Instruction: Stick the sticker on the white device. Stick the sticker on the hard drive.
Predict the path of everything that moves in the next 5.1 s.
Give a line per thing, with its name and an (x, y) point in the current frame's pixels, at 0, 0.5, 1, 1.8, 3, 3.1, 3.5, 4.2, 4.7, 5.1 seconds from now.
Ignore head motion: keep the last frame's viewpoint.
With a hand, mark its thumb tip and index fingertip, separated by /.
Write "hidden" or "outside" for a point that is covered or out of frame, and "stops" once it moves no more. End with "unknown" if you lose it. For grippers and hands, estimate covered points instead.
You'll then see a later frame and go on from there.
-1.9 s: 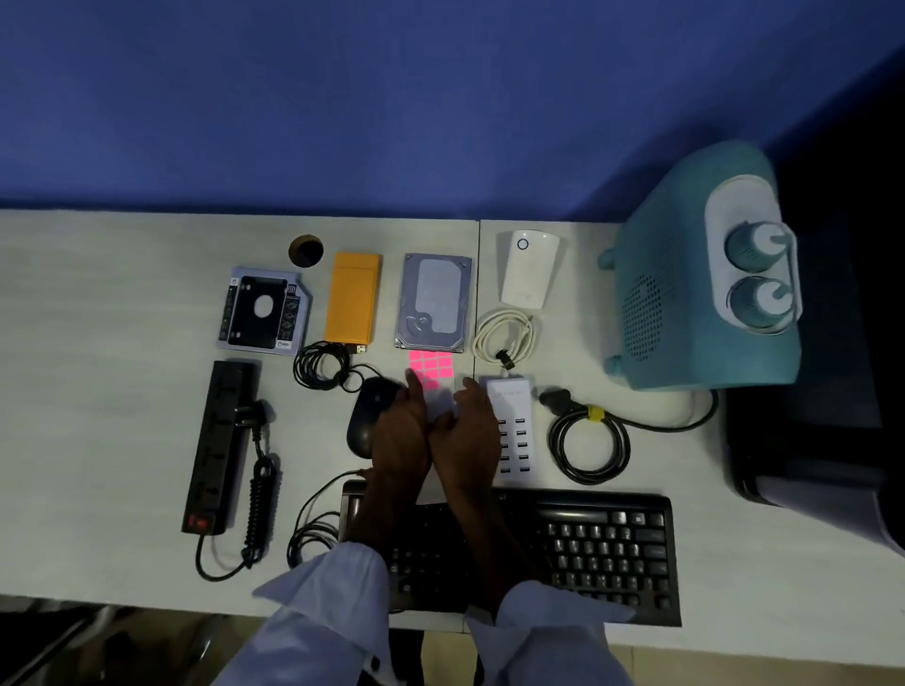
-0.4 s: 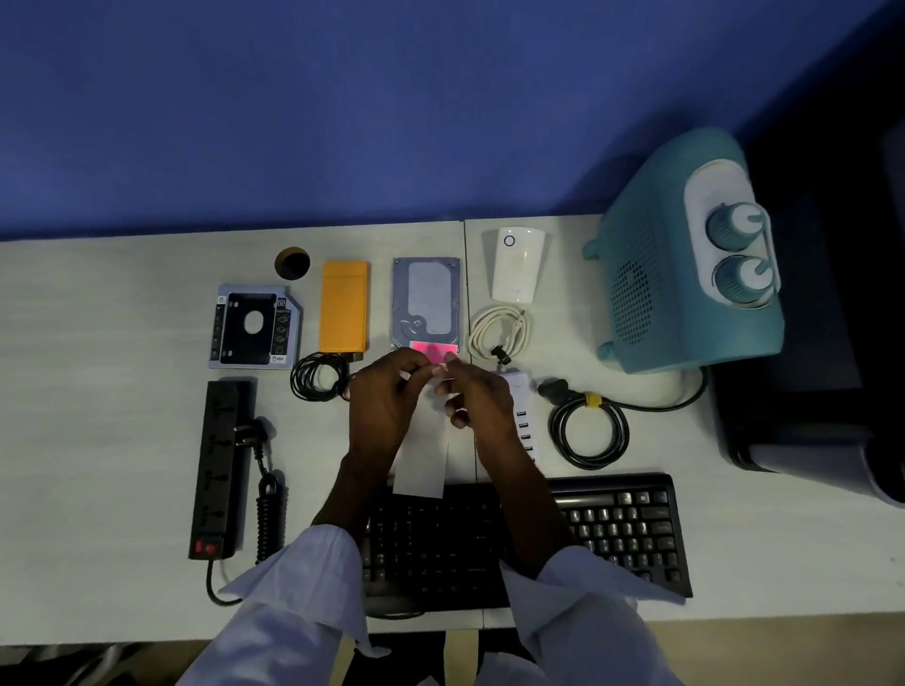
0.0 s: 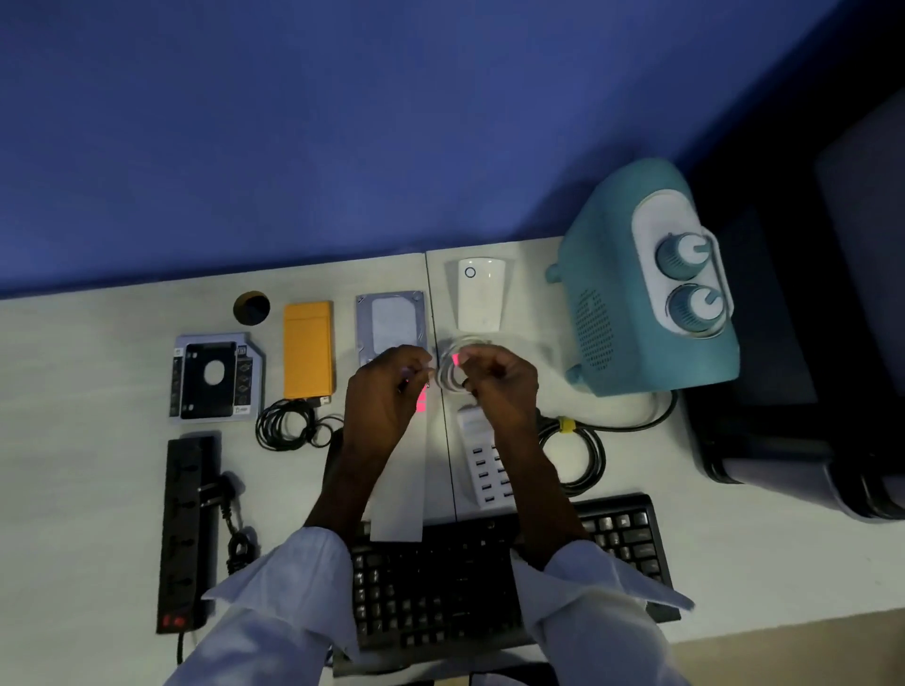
small pink sticker: (455, 359) (485, 280) stops
small pink sticker: hidden hidden hidden hidden hidden (391, 424) (376, 403) (383, 339) (383, 317) (384, 316)
left hand: (433, 362)/(429, 359) (486, 295)/(475, 251) (488, 293)/(476, 254) (385, 393)/(378, 372) (391, 424)/(386, 414) (389, 421)/(388, 416) (372, 403)/(368, 402) (375, 352)/(365, 344) (399, 344)/(367, 325) (396, 342)/(381, 323)
right hand: (467, 356)/(465, 349) (495, 284)/(489, 277) (488, 278)/(514, 260) (422, 424)/(423, 407) (406, 434)/(412, 412) (408, 435)/(413, 413) (400, 414)/(433, 385) (388, 332)/(387, 332) (386, 310)/(384, 309) (386, 311)/(406, 295)

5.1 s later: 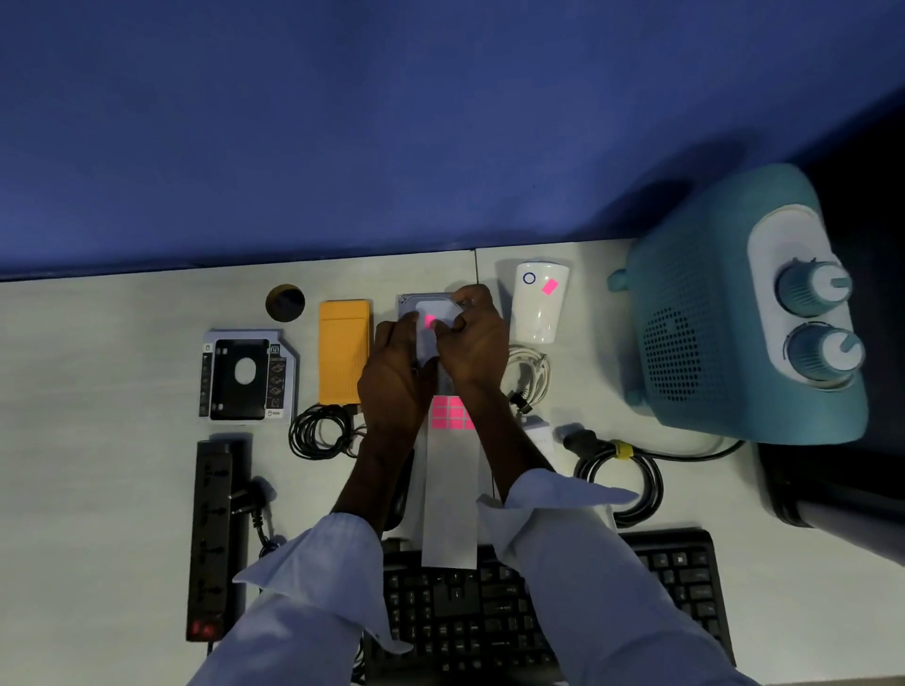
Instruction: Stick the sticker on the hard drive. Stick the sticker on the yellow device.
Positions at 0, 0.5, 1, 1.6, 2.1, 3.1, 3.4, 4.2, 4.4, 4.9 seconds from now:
white sheet of pink stickers: (451, 481) (451, 481) (450, 483) (447, 484) (436, 486) (432, 495) stops
small pink sticker: hidden hidden hidden hidden hidden (406, 430) (399, 411) (361, 364) (346, 361) (350, 367)
yellow rectangular device: (344, 351) (344, 351) (344, 351) (344, 351) (344, 351) (344, 351) (344, 351) (338, 351) (354, 365) (360, 373)
left hand: (441, 349)/(423, 325) (426, 426)/(414, 418) (424, 427)/(423, 431) (416, 433)/(419, 429) (430, 445)/(430, 411) (400, 431)/(396, 424) (362, 397)/(353, 380) (310, 360)/(340, 339) (320, 377)/(350, 354) (327, 383)/(359, 363)
right hand: (434, 316)/(456, 299) (464, 429)/(471, 404) (460, 442)/(486, 407) (456, 445)/(472, 426) (441, 447)/(441, 432) (415, 430)/(406, 432) (404, 418)/(404, 411) (369, 369)/(373, 353) (352, 362)/(355, 349) (343, 363)/(387, 347)

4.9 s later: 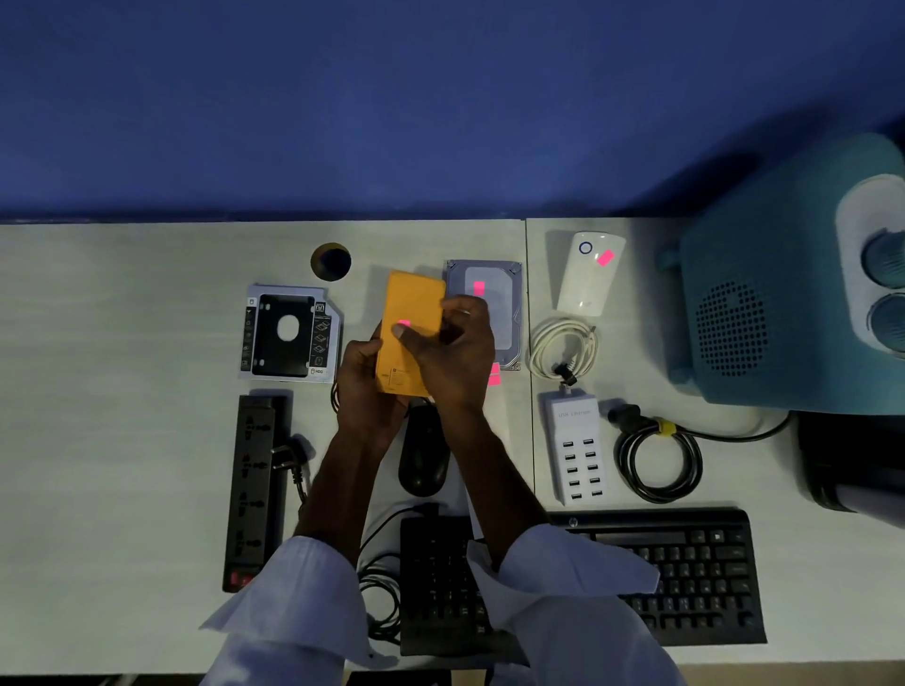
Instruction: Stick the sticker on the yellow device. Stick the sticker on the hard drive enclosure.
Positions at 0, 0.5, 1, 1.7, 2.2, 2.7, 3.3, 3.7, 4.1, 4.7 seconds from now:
white sheet of pink stickers: (493, 417) (493, 417) (493, 417) (486, 456) (490, 475) (488, 479) (483, 475) stops
small pink sticker: hidden hidden hidden hidden hidden hidden (465, 411) (415, 415) (388, 394) (377, 340)
yellow rectangular device: (410, 334) (379, 313) (396, 313) stops
silver and black hard drive enclosure: (290, 332) (290, 332) (290, 332) (290, 332) (290, 332) (290, 332) (290, 332) (290, 332) (291, 329) (274, 306)
left hand: (378, 342)/(407, 325) (380, 327)/(370, 300) (423, 338)/(397, 293) (457, 398)/(439, 377) (479, 421)/(474, 409) (488, 425)/(478, 413) (452, 412)/(450, 410) (406, 412)/(396, 401) (349, 353)/(267, 315) (251, 295)/(284, 287)
right hand: (399, 320)/(442, 308) (426, 340)/(461, 313) (475, 371)/(498, 343) (488, 410)/(486, 397) (493, 424)/(486, 421) (501, 430)/(491, 422) (495, 407)/(499, 411) (419, 415)/(413, 402) (395, 392)/(383, 387) (385, 343)/(382, 335)

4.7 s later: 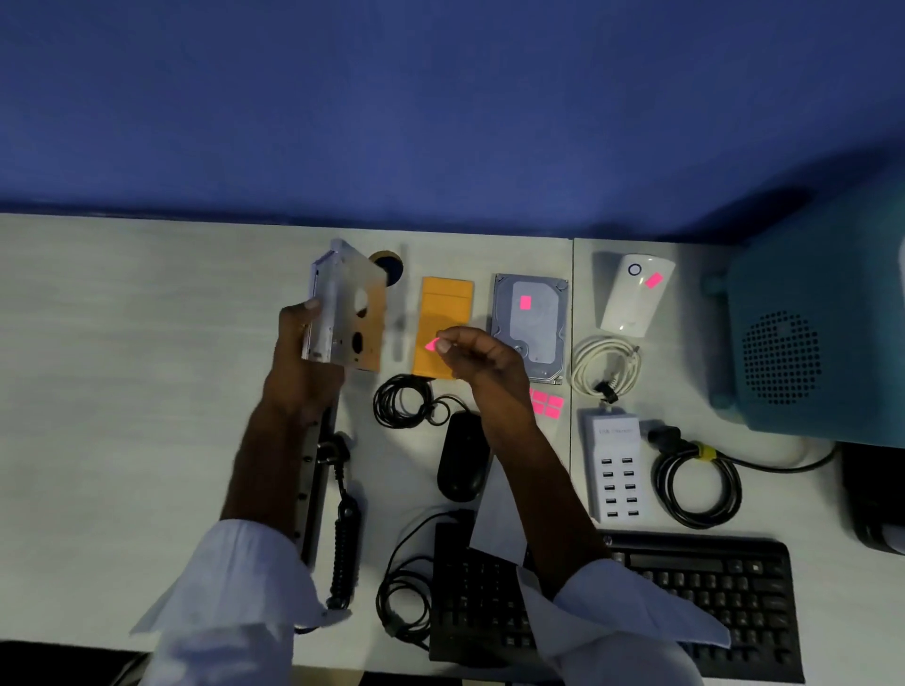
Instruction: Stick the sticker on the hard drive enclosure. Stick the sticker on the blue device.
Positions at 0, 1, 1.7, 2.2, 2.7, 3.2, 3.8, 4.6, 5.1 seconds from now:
small pink sticker: (433, 345) (420, 361) hidden hidden hidden hidden hidden hidden hidden
silver and black hard drive enclosure: (337, 307) (423, 363) (340, 335) stops
left hand: (324, 294)/(347, 290) (404, 351)/(449, 343) (392, 349)/(336, 318) (492, 419)/(488, 408) (516, 457)/(505, 422) (525, 457)/(505, 423) (518, 457)/(499, 409) (523, 438)/(516, 415) (524, 418)/(523, 416)
right hand: (440, 348)/(438, 341) (422, 341)/(463, 314) (522, 418)/(543, 398) (542, 467)/(570, 442) (534, 438)/(566, 405) (520, 425)/(546, 395) (528, 432)/(537, 411) (525, 442)/(523, 428) (531, 445)/(532, 432)

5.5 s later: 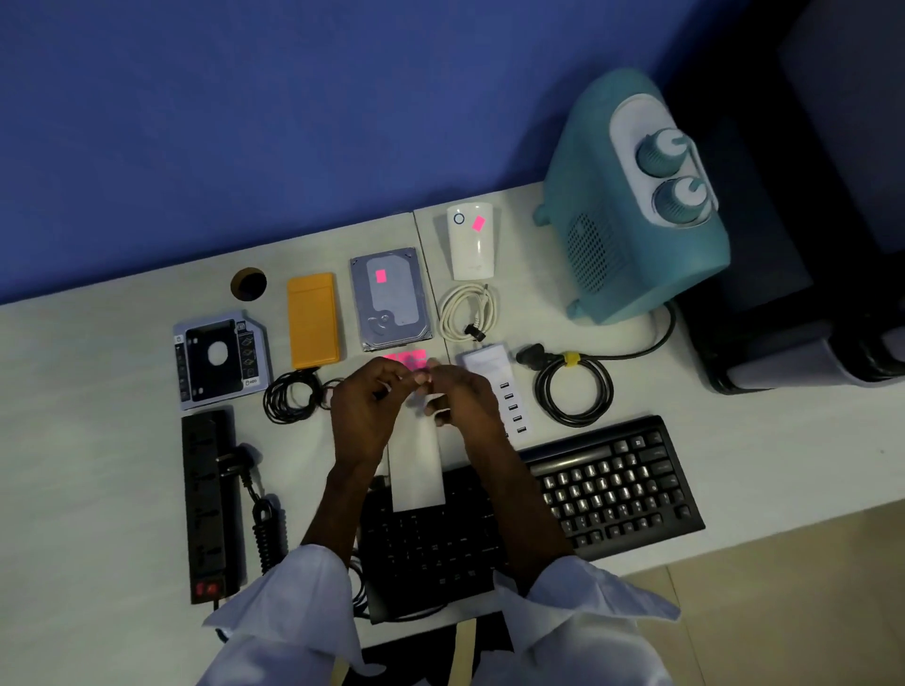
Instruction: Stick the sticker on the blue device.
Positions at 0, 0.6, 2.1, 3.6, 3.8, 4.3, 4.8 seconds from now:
small pink sticker: (423, 373) (531, 377) (658, 272) (638, 197) (608, 210) hidden hidden
teal fan heater: (633, 204) (633, 204) (528, 234) (499, 255) (515, 248) (541, 219) (585, 199)
left hand: (422, 372)/(414, 377) (525, 342)/(517, 336) (572, 267)/(528, 249) (480, 298)/(484, 286) (503, 291)/(499, 273) (599, 245)/(547, 228) (700, 232)/(584, 181)
right hand: (433, 368)/(425, 378) (536, 371)/(537, 366) (667, 271)/(660, 266) (659, 178)/(666, 189) (660, 208)/(661, 209) (644, 258)/(625, 260) (667, 269)/(631, 282)

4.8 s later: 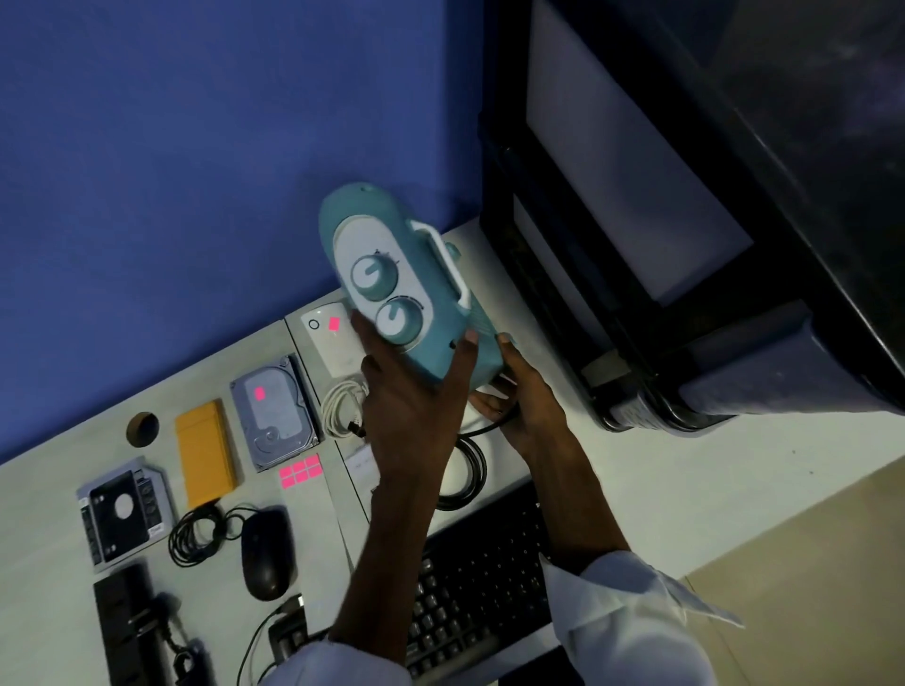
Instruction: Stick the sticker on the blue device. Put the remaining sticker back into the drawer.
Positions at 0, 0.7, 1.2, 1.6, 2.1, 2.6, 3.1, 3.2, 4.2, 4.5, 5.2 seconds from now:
white sheet of pink stickers: (320, 542) (320, 542) (320, 542) (320, 542) (305, 550) (297, 522) (350, 485) (371, 488) (737, 540) (752, 531) outside
teal fan heater: (407, 290) (446, 285) stops
gray plastic drawer: (643, 413) (643, 413) (643, 413) (643, 413) (643, 413) (643, 413) (643, 413) (643, 413) (643, 413) (745, 358) (797, 408)
left hand: (472, 331)/(357, 305) (468, 394)/(399, 343) (320, 515)/(281, 487) (307, 508)/(280, 478) (296, 510)/(279, 474) (286, 479)/(262, 449) (345, 419)/(332, 407) (373, 415)/(360, 404) (688, 482)/(675, 472) (704, 463)/(693, 451) outside
right hand: (500, 340)/(484, 351) (499, 402)/(531, 403) (333, 503)/(346, 486) (307, 517)/(327, 477) (300, 510)/(309, 503) (311, 469)/(318, 470) (372, 413)/(378, 410) (400, 410)/(404, 406) (775, 428)/(759, 421) (782, 383)/(745, 382) (844, 466)/(810, 461)

